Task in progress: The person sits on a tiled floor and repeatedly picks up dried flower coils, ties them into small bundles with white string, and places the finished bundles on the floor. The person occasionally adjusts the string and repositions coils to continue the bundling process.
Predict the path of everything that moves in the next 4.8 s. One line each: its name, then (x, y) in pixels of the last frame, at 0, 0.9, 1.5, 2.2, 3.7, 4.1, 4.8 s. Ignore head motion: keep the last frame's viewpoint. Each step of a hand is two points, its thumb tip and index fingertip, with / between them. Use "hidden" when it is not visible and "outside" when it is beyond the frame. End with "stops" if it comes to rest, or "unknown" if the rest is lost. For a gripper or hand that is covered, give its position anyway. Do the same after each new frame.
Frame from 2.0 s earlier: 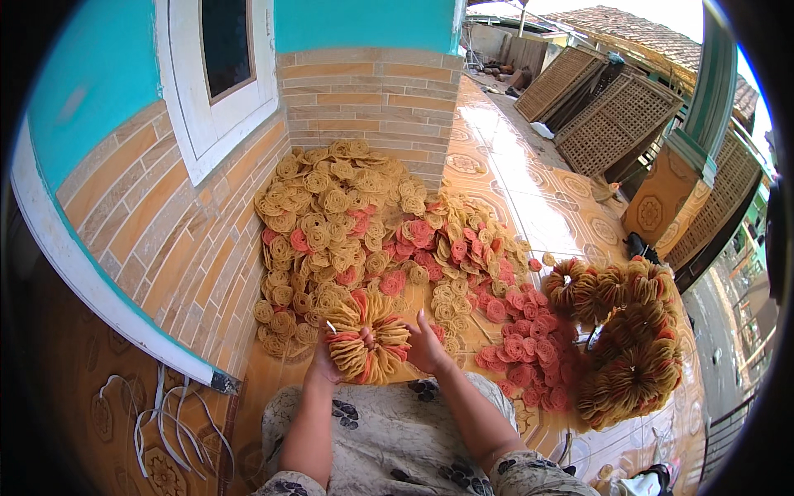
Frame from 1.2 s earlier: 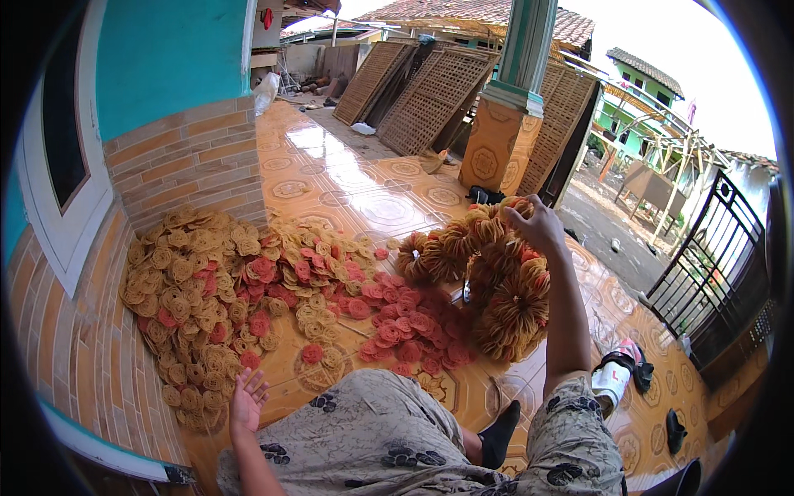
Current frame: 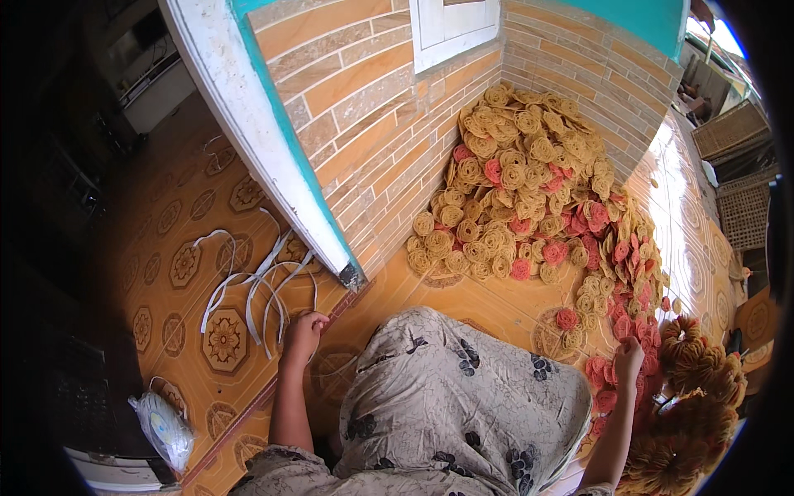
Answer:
white plastic string: (313, 298) (545, 275) (504, 304) (519, 286) (515, 293) stops
left hand: (322, 323)/(322, 318) (531, 290)/(528, 293) (507, 263)/(513, 268) (522, 288)/(518, 290) (522, 280)/(520, 282) (522, 276)/(520, 277) (523, 282)/(520, 283)
right hand: (626, 345)/(624, 340) (549, 272)/(538, 273) (498, 317)/(498, 323) (531, 279)/(525, 280) (530, 282)/(527, 286) stops

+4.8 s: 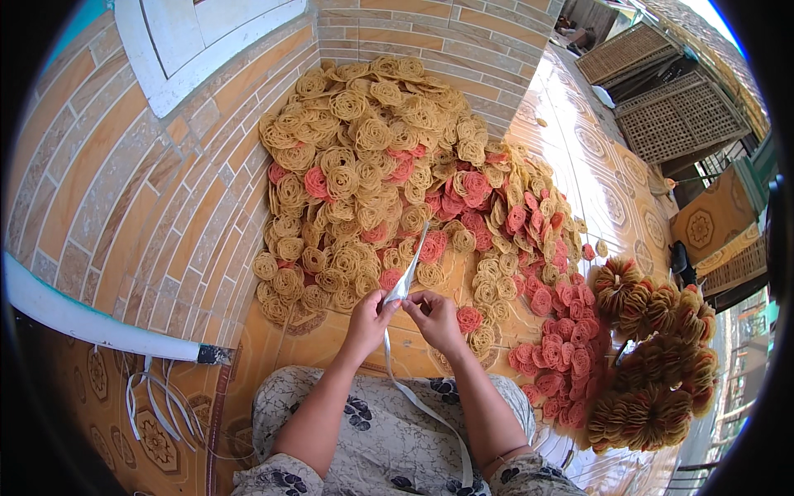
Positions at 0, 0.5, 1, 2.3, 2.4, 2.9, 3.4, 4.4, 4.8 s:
right hand: (406, 302)/(408, 303) (413, 296)/(412, 298) (505, 268)/(502, 268) (407, 301)/(407, 307) (406, 301)/(404, 305) (428, 287)/(436, 282) (474, 267)/(466, 274) (405, 300)/(402, 303) (412, 297)/(409, 293)

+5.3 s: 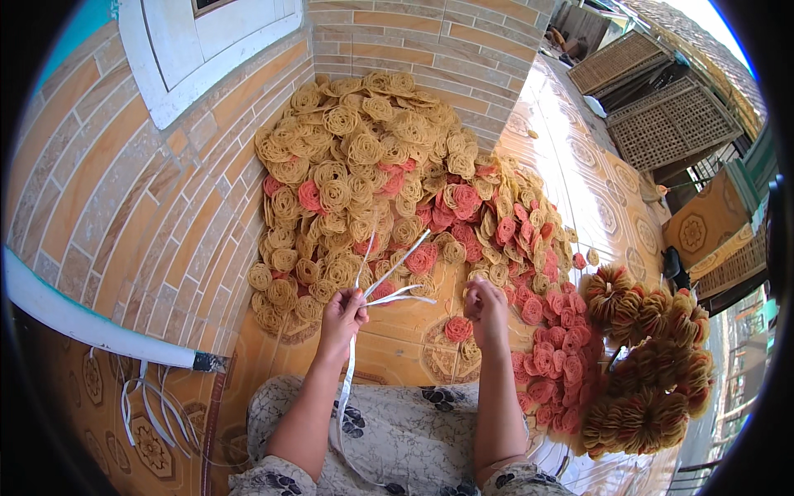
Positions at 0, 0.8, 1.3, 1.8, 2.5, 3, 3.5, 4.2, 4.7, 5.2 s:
white plastic string: (355, 325) (371, 335) (374, 316) (304, 352) (452, 412) (358, 434) (238, 464) (356, 412) (140, 414) (334, 364)
bunch of split white string strands: hidden hidden hidden hidden hidden (571, 352) (663, 366) (590, 335) (650, 366) (576, 339)
left hand: (358, 291)/(359, 293) (384, 306)/(387, 310) (317, 281)/(322, 292) (222, 279)/(231, 281) (459, 408)/(455, 398) (268, 346)/(283, 361) (172, 393)/(199, 399) (201, 357)/(223, 378) (83, 378)/(93, 367) (339, 372)/(350, 373)
right hand: (479, 280)/(470, 287) (388, 314)/(386, 318) (451, 288)/(446, 289) (696, 383)/(695, 380) (469, 399)/(459, 402) (625, 365)/(616, 372) (675, 391)/(670, 398) (625, 342)/(613, 356) (702, 331)/(691, 335) (586, 341)/(585, 335)

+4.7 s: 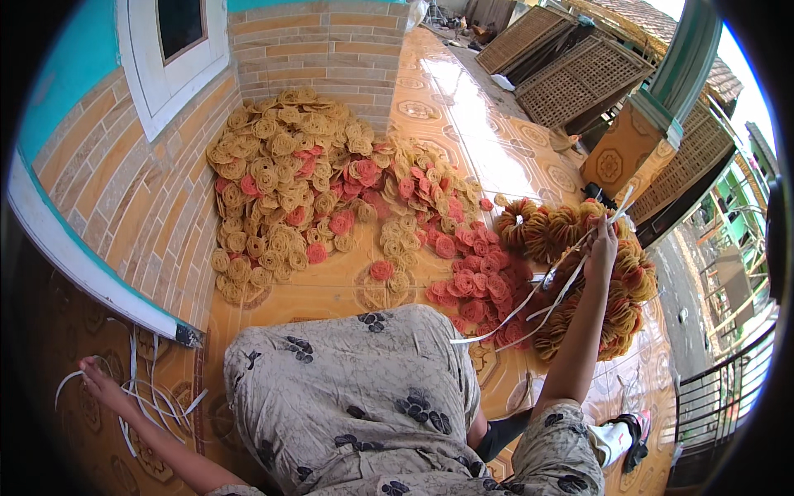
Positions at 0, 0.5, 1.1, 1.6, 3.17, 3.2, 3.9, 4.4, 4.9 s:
white plastic string: (134, 397) (279, 291) (331, 305) (326, 272) (305, 326) stops
bunch of split white string strands: (573, 267) (500, 268) (471, 286) stops
left hand: (83, 365)/(90, 358) (283, 295)/(293, 300) (331, 317)/(338, 323) (319, 263)/(331, 264) (320, 273)/(322, 275) stops
right hand: (605, 216)/(594, 222) (498, 258)/(498, 255) (365, 287)/(357, 285) (320, 283)/(323, 292) (330, 273)/(328, 274) stops

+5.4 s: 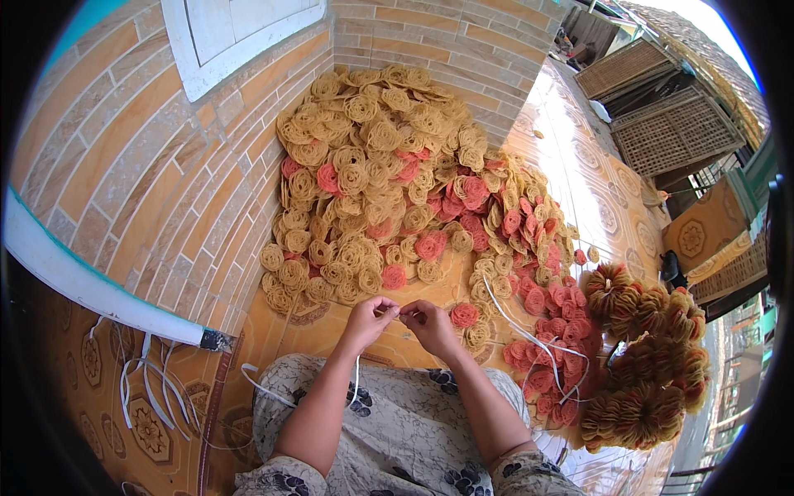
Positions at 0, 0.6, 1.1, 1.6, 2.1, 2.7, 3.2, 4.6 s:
white plastic string: (357, 368) (371, 367) (276, 396) (272, 393) (271, 396) (270, 399) stops
bunch of split white string strands: (540, 343) (540, 343) (540, 343) (573, 364) (558, 346) stops
thin wooden threading needle: (399, 312) (403, 329) (407, 296) (412, 299) (432, 309) (426, 309) (429, 319) (416, 306)
small bunch of yellow coils: hidden hidden hidden hidden (461, 295) (424, 315) (425, 323) (413, 311)
left hand: (398, 308)/(396, 309) (399, 332)/(396, 328) (397, 310)/(394, 312) (402, 316)/(399, 316) (417, 328)/(413, 329) (413, 326)/(408, 329) (414, 329)/(410, 333) (405, 320)/(403, 321)
right hand: (403, 318)/(404, 313) (408, 333)/(407, 327) (453, 311)/(470, 293) (583, 318)/(607, 313) (460, 299)/(469, 293) (447, 319)/(455, 299) (448, 299)/(455, 298) (481, 291)/(491, 277)

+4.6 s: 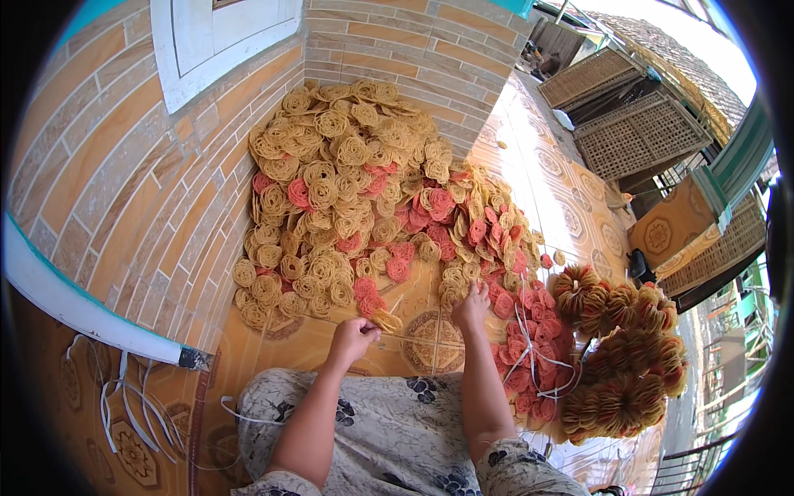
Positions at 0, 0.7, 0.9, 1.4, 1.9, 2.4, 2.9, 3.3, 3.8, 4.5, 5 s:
white plastic string: (249, 419) (251, 418) (251, 418) (251, 420) (251, 418) (249, 419) (249, 416) (254, 416) (252, 418) (252, 417) (348, 381)
thin wooden threading needle: (388, 316) (397, 319) (396, 317) (388, 304) (387, 313) (384, 305) (389, 316) (400, 324) (405, 324) (394, 311) (387, 300)
small bunch of yellow coils: (386, 321) (392, 321) (391, 320) (380, 316) (378, 320) (376, 317) (382, 321) (393, 328) (401, 324) (391, 316) (375, 337)
left hand: (378, 330)/(376, 332) (384, 333)/(381, 334) (383, 333)/(380, 334) (373, 327)/(370, 328) (373, 330)/(369, 332) (369, 329)/(365, 330) (372, 331)/(367, 331) (382, 339)/(379, 338) (390, 339)/(390, 342) (381, 331)/(379, 331) (377, 328)/(374, 322)
right hand: (451, 298)/(459, 285) (411, 298)/(419, 295) (412, 299)/(418, 294) (408, 303)/(416, 285) (402, 310)/(403, 304) (390, 304)/(397, 294) (419, 357)/(417, 331) (423, 314)/(432, 310) (423, 314)/(426, 301) (410, 295)/(406, 298) (380, 307)/(389, 294)

